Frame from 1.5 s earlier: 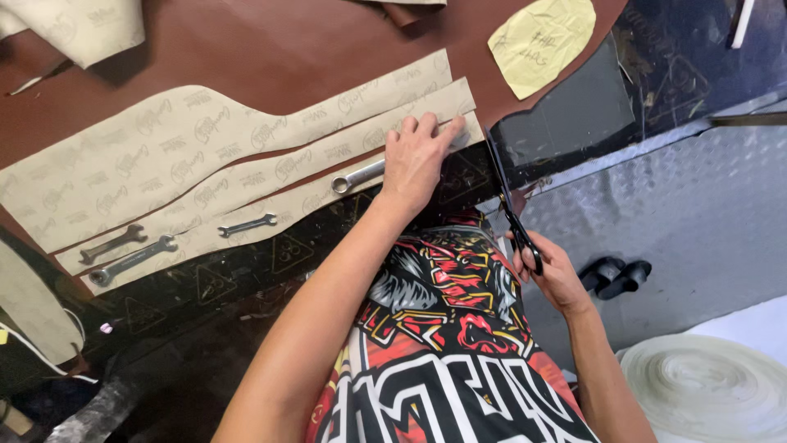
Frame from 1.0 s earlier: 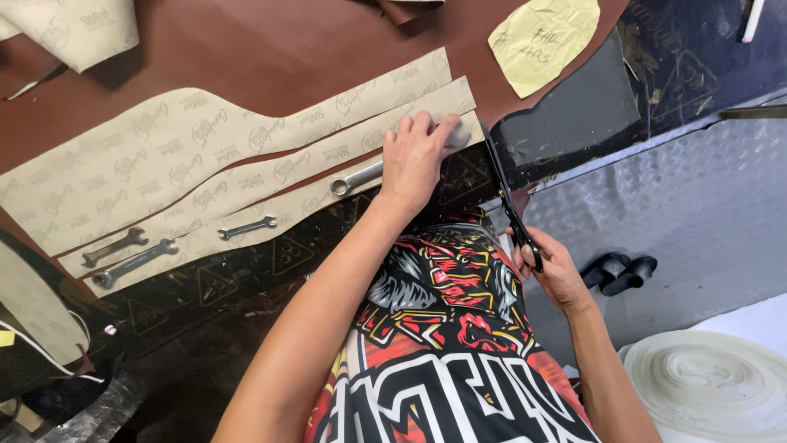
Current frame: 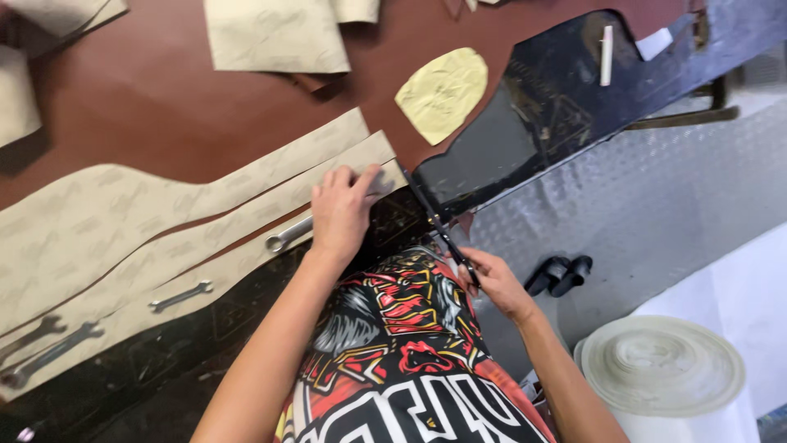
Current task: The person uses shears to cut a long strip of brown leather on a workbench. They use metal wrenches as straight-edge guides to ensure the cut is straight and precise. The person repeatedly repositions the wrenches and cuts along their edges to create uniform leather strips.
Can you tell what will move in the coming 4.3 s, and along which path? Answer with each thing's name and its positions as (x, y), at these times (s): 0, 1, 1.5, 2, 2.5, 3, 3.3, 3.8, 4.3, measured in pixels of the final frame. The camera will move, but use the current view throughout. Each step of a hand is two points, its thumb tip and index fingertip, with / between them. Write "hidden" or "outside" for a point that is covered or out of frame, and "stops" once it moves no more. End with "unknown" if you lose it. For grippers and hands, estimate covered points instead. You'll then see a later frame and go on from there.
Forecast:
black-handled shears: (439, 226) (470, 222) (488, 141) (474, 120) (450, 126) (436, 135) (428, 138) (418, 145) (406, 157)
left hand: (370, 199)/(378, 169) (339, 212)/(352, 183) (371, 215)/(351, 217) (372, 203)/(337, 216) (371, 206)/(337, 219) (371, 207)/(334, 221) (368, 209)/(331, 223) (368, 210)/(323, 229) (367, 213)/(321, 232)
right hand: (459, 271)/(447, 257) (509, 239)/(495, 244) (539, 134)/(514, 136) (528, 98)/(501, 107) (510, 103)/(484, 112) (481, 119)/(467, 121) (469, 126)/(454, 125) (461, 137)/(446, 138) (447, 150)/(437, 152)

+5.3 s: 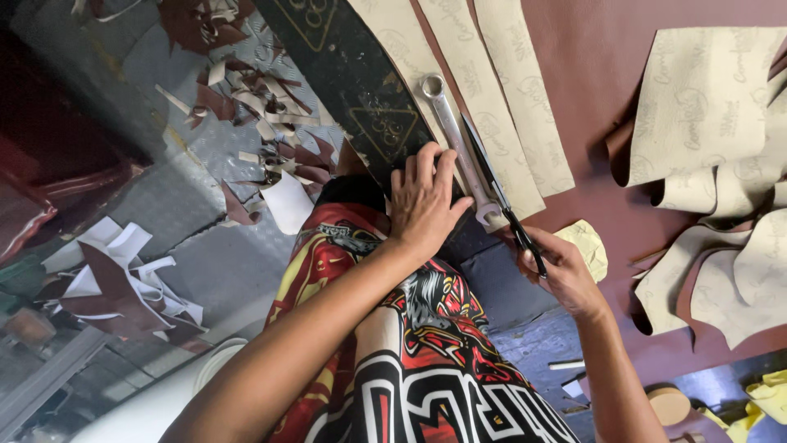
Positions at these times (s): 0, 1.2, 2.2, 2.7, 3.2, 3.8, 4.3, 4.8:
black-handled shears: (505, 209) (486, 167) (465, 122) (451, 87) (447, 82) (436, 61) (424, 35) outside
left hand: (469, 202)/(451, 151) (428, 124)/(385, 26) (424, 128)/(385, 30) (423, 118)/(380, 18) outside outside outside outside
right hand: (520, 254)/(507, 236) (500, 210)/(488, 196) (481, 171)/(469, 162) (467, 135)/(454, 129) (470, 125)/(453, 124) (456, 108)/(442, 111) (440, 76)/(431, 83) (421, 20)/(414, 42)

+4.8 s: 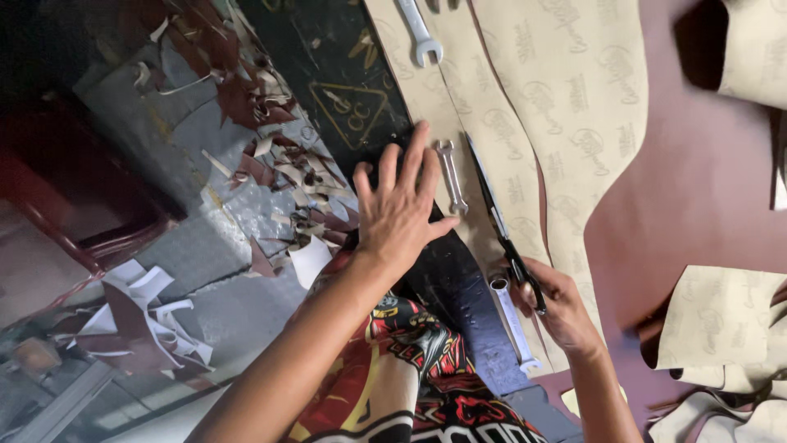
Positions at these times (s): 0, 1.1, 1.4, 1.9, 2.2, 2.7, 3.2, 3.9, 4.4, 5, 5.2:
black-handled shears: (503, 236) (492, 201) (486, 186) (488, 180) (482, 180) (483, 175) (484, 176) (469, 136) (462, 119) (447, 82) (442, 68)
silver ratchet wrench: (412, 15) (412, 15) (412, 15) outside outside outside outside stops
left hand: (453, 222)/(426, 149) (451, 224)/(428, 151) (449, 222)/(426, 145) (423, 113)/(430, 43) (399, 46)/outside outside (386, 28)/outside (383, 42)/outside (383, 49)/outside (379, 35)/outside (382, 37)/outside
right hand: (522, 284)/(500, 263) (507, 245)/(491, 231) (500, 233)/(488, 214) (508, 229)/(490, 219) (505, 234)/(489, 227) (507, 224)/(487, 217) (501, 225)/(483, 213) (484, 191)/(472, 176) (473, 168)/(462, 157) (460, 121)/(448, 118) (458, 108)/(445, 106)

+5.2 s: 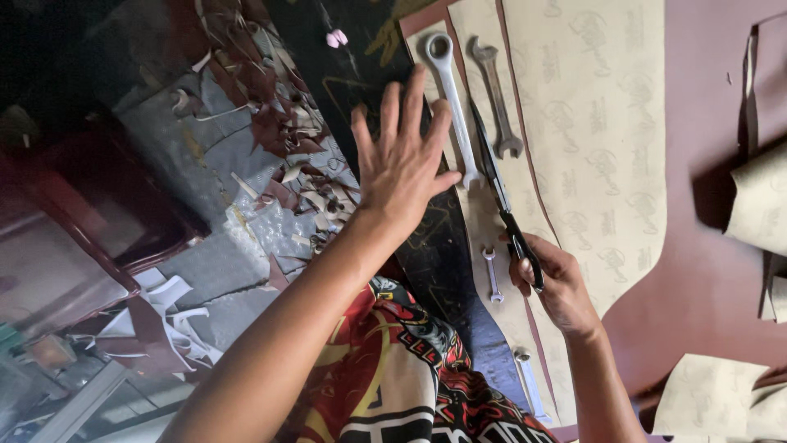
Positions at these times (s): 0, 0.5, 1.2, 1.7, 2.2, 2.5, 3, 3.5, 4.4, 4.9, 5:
black-handled shears: (504, 212) (498, 196) (483, 159) (481, 137) (555, 215) (508, 198) (483, 169) (491, 168) (484, 143) (520, 199) (536, 209)
left hand: (455, 180)/(436, 104) (456, 188)/(438, 113) (452, 184)/(438, 106) (451, 184)/(437, 108) (455, 186)/(427, 99) (421, 56)/(425, 33) outside outside outside outside outside
right hand: (520, 256)/(502, 235) (511, 238)/(497, 223) (498, 206)/(481, 190) (493, 184)/(479, 171) (573, 280)/(539, 255) (524, 252)/(502, 242) (499, 227)/(482, 210) (521, 225)/(490, 217) (495, 198)/(479, 176) (519, 252)/(505, 233) (533, 264)/(511, 246)

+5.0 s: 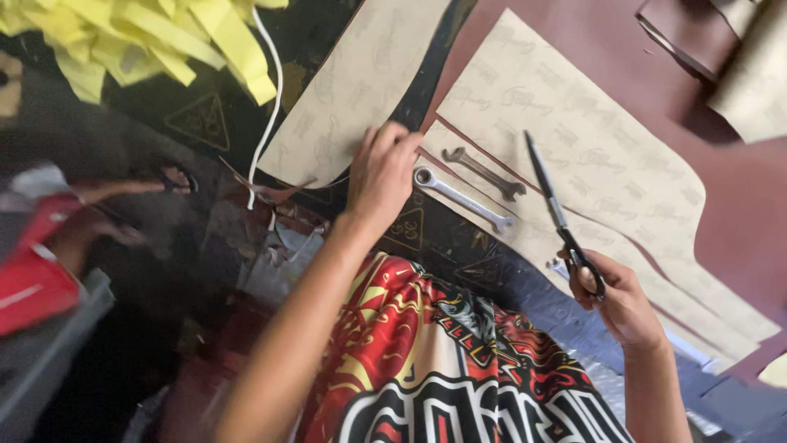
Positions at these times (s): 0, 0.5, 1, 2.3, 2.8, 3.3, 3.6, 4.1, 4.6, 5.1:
black-handled shears: (561, 225) (573, 264) (542, 278) (372, 236) (370, 240) (374, 235) (377, 234) (376, 234) (469, 312) (612, 331)
silver ratchet wrench: (464, 201) (464, 201) (464, 201) (464, 201) (464, 201) (464, 201) (464, 201) (464, 201) (487, 216) (488, 219)
small brown leather scrap: hidden hidden hidden (411, 160) (406, 162) (405, 162) (407, 159) (396, 162) (371, 167) (371, 167)
left hand: (411, 154)/(419, 138) (441, 203)/(457, 190) (376, 180)/(378, 168) (408, 171)/(402, 177) (403, 172)/(399, 178) (400, 174)/(396, 179) (400, 175)/(396, 182) (403, 174)/(393, 181) (465, 236)/(479, 229) (508, 244)/(520, 242)
right hand: (582, 270)/(561, 258) (587, 316)/(562, 297) (556, 340)/(537, 321) (344, 283)/(344, 264) (348, 273)/(349, 254) (348, 275)/(349, 256) (349, 278)/(350, 259) (347, 286)/(352, 268) (438, 346)/(433, 318) (578, 375)/(569, 351)

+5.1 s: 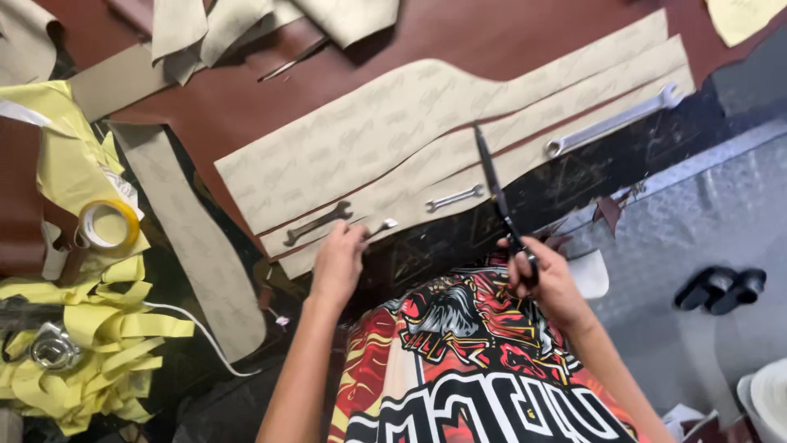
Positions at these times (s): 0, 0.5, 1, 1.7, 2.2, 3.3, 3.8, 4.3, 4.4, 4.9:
black-handled shears: (499, 203) (578, 96) (509, 20) (504, 14) stops
large silver combination wrench: (612, 122) (612, 122) (612, 122) (604, 135) (641, 118) (654, 108) (639, 67) (645, 60) (646, 60) (618, 76)
silver ratchet wrench: (366, 236) (443, 164) (439, 176) (429, 176) (429, 176) (429, 176) (429, 176) (429, 176) (429, 176) (422, 176)
small silver open-end wrench: (455, 198) (455, 198) (455, 198) (473, 204) (531, 116) (527, 121) (534, 118) (525, 125) (519, 126) (515, 128)
left hand: (360, 246)/(366, 236) (438, 167)/(454, 153) (428, 178)/(434, 163) (470, 200)/(469, 191) (542, 112)/(548, 107) (544, 115)/(542, 102) (550, 113)/(553, 89) (539, 117)/(543, 100) (525, 124)/(524, 104) (474, 153)/(449, 145)
right hand: (519, 258)/(503, 248) (599, 130)/(579, 127) (539, 60)/(539, 35) (639, 129)/(642, 110) (582, 222)/(581, 200) (666, 119)/(650, 110) (663, 61)/(647, 61) (681, 64)/(667, 46) (677, 65)/(665, 48) (636, 82)/(624, 74)

